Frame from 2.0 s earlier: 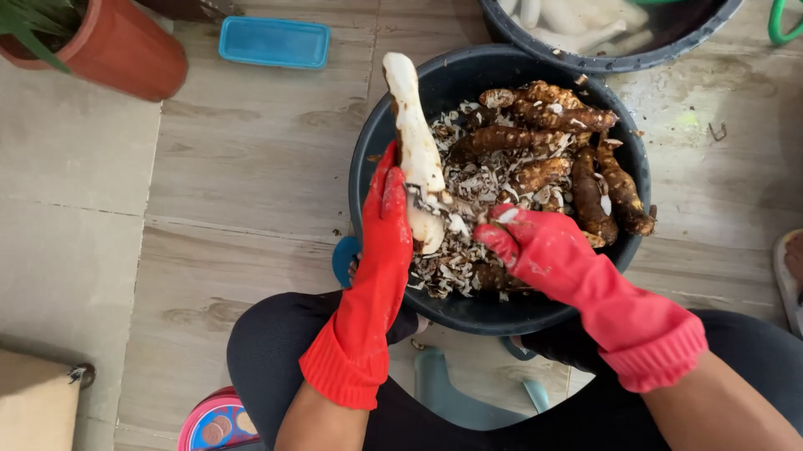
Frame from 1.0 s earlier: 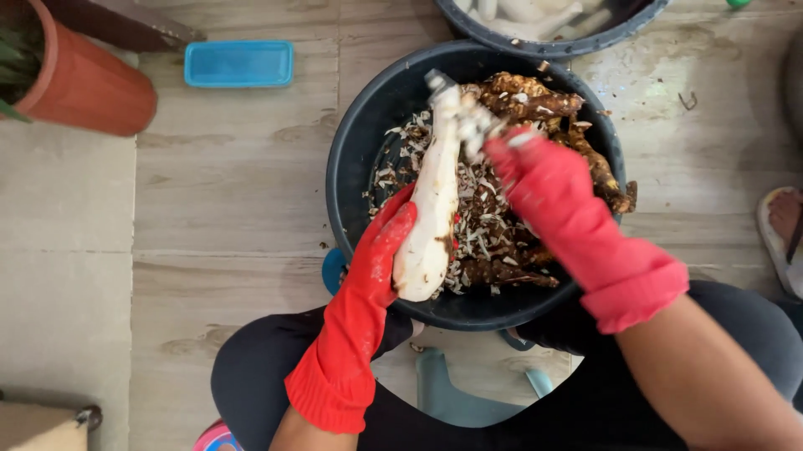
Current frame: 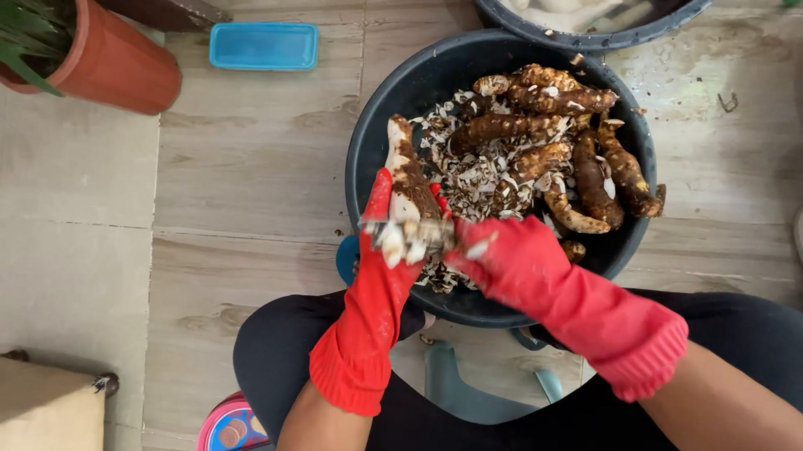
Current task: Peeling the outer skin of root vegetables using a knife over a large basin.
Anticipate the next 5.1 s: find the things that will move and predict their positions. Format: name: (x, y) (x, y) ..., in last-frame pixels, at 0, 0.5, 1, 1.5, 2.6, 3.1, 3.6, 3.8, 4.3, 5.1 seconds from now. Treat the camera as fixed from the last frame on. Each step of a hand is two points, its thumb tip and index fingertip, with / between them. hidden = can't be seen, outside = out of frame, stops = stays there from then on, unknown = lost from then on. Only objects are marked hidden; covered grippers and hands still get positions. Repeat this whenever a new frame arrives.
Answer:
long partly peeled cassava root: (406, 188) (410, 183) (429, 172) (424, 177) (443, 186) (428, 169) (438, 168) (429, 173) (464, 195) (427, 182)
metal peeler knife: (412, 231) (412, 221) (446, 170) (425, 200) (439, 179) (421, 221) (438, 180) (429, 188) (452, 150) (448, 156)
left hand: (388, 178)/(425, 182) (390, 176)/(415, 210) (369, 197)/(384, 218) (407, 183)/(420, 186) (407, 185)/(421, 172) (407, 194)/(422, 176) (405, 198)/(421, 194) (424, 195)/(421, 171) (464, 221)/(453, 180) (397, 177)/(440, 182)
right hand: (448, 258)/(467, 244) (462, 227)/(470, 224) (482, 211)/(492, 210) (471, 218)/(482, 213) (490, 185)/(495, 200) (469, 238)/(480, 242) (483, 221)/(497, 219) (473, 218)/(488, 221) (483, 190)/(492, 187) (479, 209)/(487, 207)

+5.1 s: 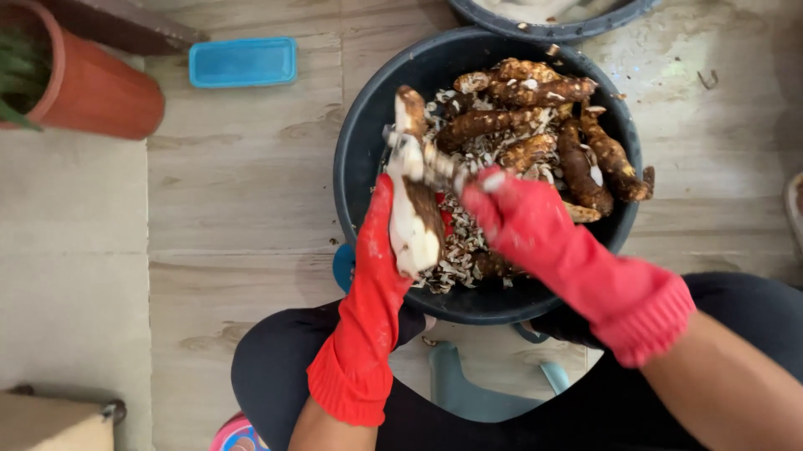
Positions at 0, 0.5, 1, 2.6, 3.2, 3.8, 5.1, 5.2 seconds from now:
long partly peeled cassava root: (412, 184) (411, 181) (421, 179) (412, 164) (442, 189) (455, 206) (428, 191) (420, 188)
metal peeler knife: (430, 157) (406, 205) (406, 214) (407, 225) (429, 171) (466, 115) (480, 115) (450, 158)
left hand: (380, 182)/(425, 183) (388, 190)/(420, 219) (406, 208)/(424, 193) (387, 222)/(376, 204) (427, 205)/(437, 187) (444, 225)/(448, 199) (404, 210)/(420, 185) (398, 205)/(418, 184)
right hand: (464, 206)/(473, 204) (449, 231)/(466, 229) (457, 233)/(468, 228) (458, 246)/(455, 227) (463, 215)/(469, 200) (494, 160)/(506, 161) (491, 160)/(500, 161) (473, 192)/(472, 189)

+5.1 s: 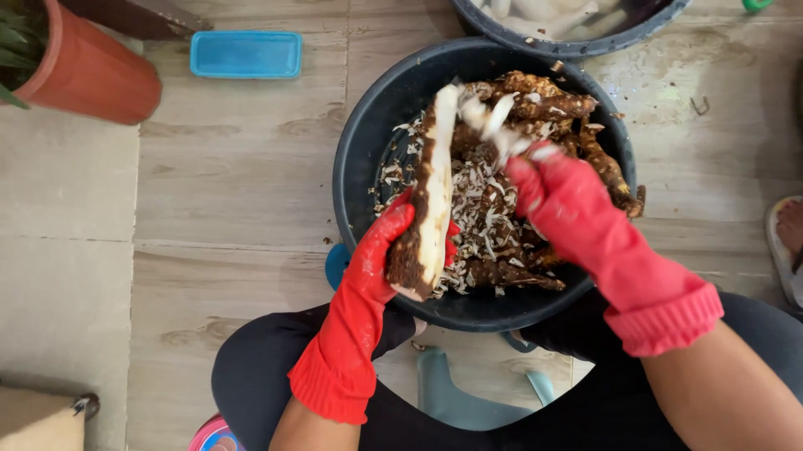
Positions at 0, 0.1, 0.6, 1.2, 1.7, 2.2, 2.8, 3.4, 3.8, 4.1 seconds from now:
long partly peeled cassava root: (430, 194) (422, 191) (439, 200) (434, 188) (419, 209) (438, 207) (412, 202) (417, 194) (433, 200) (436, 209)
metal peeler knife: (487, 121) (455, 163) (478, 116) (497, 103) (446, 223) (441, 174) (416, 227) (422, 240) (433, 209) (429, 213)
left hand: (406, 212)/(423, 188) (400, 207)/(420, 187) (409, 212)/(434, 195) (408, 204)/(421, 184) (399, 205)/(429, 204) (417, 205)/(440, 208) (400, 202)/(419, 201) (398, 204)/(422, 199) (418, 213)/(423, 195) (412, 225)/(435, 228)
right hand: (496, 167)/(503, 168) (477, 198)/(475, 194) (499, 169)/(509, 168) (516, 157)/(517, 175) (480, 251)/(485, 244) (469, 218)/(481, 213) (451, 253)/(460, 245) (457, 263)/(464, 255) (466, 236)/(479, 237) (466, 241)/(473, 237)

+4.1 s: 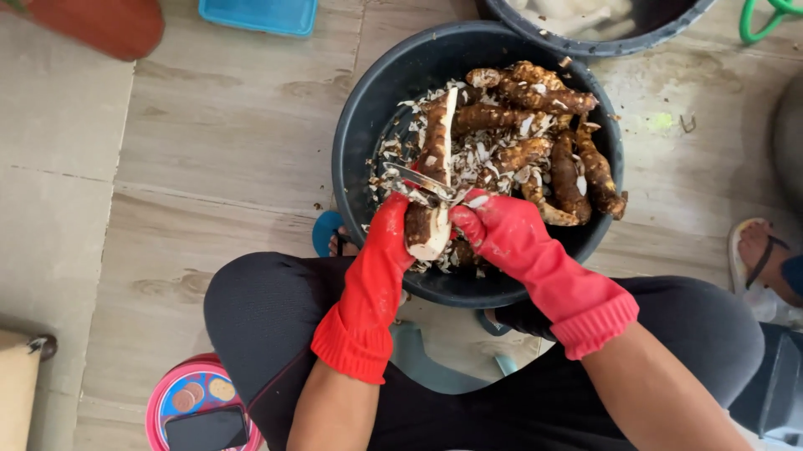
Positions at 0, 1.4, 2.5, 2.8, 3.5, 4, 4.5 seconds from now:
long partly peeled cassava root: (433, 175) (441, 185) (446, 195) (453, 206) (448, 194) (438, 194) (440, 195)
metal peeler knife: (424, 183) (434, 160) (448, 160) (515, 91) (492, 116) (431, 187) (433, 186)
left hand: (408, 189)/(430, 194) (427, 188)/(440, 176) (438, 204)/(438, 173) (442, 215)/(447, 180) (436, 201)/(441, 168) (437, 219)/(431, 181) (445, 221)/(437, 173)
right hand: (457, 214)/(464, 212) (463, 190)/(479, 184) (477, 178)/(491, 187) (525, 136)/(536, 148) (503, 162)/(511, 174) (458, 208)/(475, 224) (465, 210)/(476, 214)

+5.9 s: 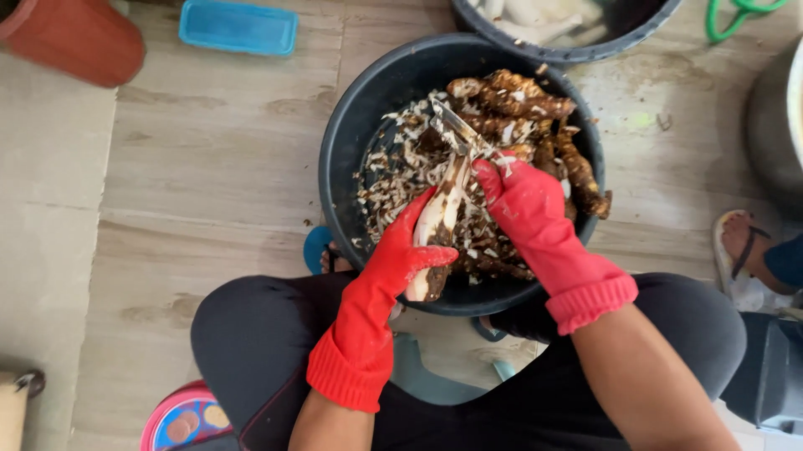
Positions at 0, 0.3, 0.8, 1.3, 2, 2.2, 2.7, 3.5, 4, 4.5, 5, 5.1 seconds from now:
long partly peeled cassava root: (442, 215) (452, 213) (437, 209) (428, 204) (439, 204) (426, 197) (435, 196) (438, 199) (440, 197) (385, 191) (398, 197) (390, 201)
metal peeler knife: (459, 128) (508, 105) (451, 141) (428, 173) (472, 119) (443, 170) (448, 149) (461, 125) (442, 150) (402, 221) (414, 217) (398, 242)
left hand: (461, 259)/(438, 190) (463, 265)/(442, 193) (458, 250)/(429, 187) (452, 243)/(418, 196) (450, 246)/(418, 195) (443, 238)/(407, 188) (441, 242)/(417, 185) (454, 245)/(435, 192) (433, 210)/(427, 170) (350, 176)/(394, 171) (382, 193)/(409, 197) (377, 225)/(406, 231)
right hand: (478, 166)/(494, 169) (520, 148)/(530, 158) (463, 182)/(477, 179) (491, 162)/(501, 167) (480, 163)/(497, 174) (462, 195)/(481, 206) (474, 176)/(491, 194) (482, 172)/(492, 176) (450, 184)/(446, 183) (434, 245)/(438, 246) (447, 244)/(454, 251) (443, 256)/(447, 261)

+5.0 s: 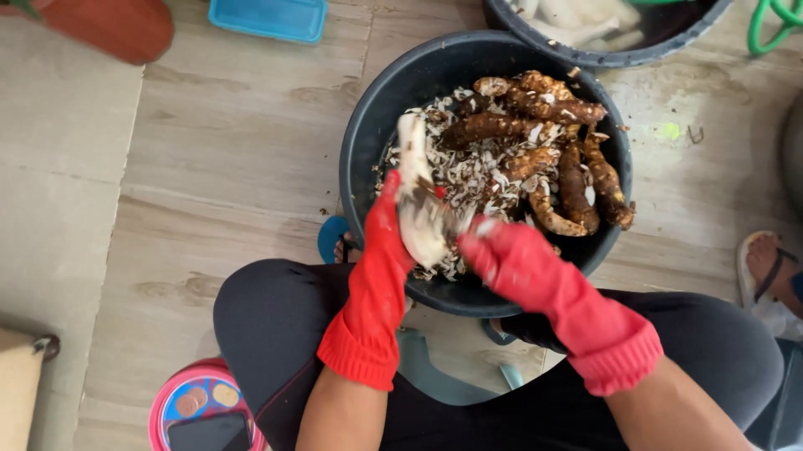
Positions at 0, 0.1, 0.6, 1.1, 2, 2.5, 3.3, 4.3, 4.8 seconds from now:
long partly peeled cassava root: (417, 192) (409, 195) (429, 194) (442, 207) (443, 197) (453, 198) (435, 190) (415, 176) (425, 183)
metal peeler knife: (434, 213) (415, 238) (427, 219) (445, 190) (471, 155) (477, 142) (434, 198) (438, 190) (452, 163)
left hand: (402, 187)/(429, 193) (394, 218)/(423, 226) (405, 182)/(438, 174) (430, 223)/(443, 217) (452, 203)/(438, 168) (476, 231)/(449, 168) (420, 189)/(437, 170) (414, 180)/(427, 175) (407, 181)/(421, 179)
right hand: (466, 243)/(472, 250) (460, 255)/(464, 261) (453, 240)/(463, 247) (472, 221)/(483, 229) (495, 190)/(494, 201) (500, 187)/(503, 184) (469, 219)/(477, 234) (470, 223)/(469, 232) (470, 212)/(485, 221)

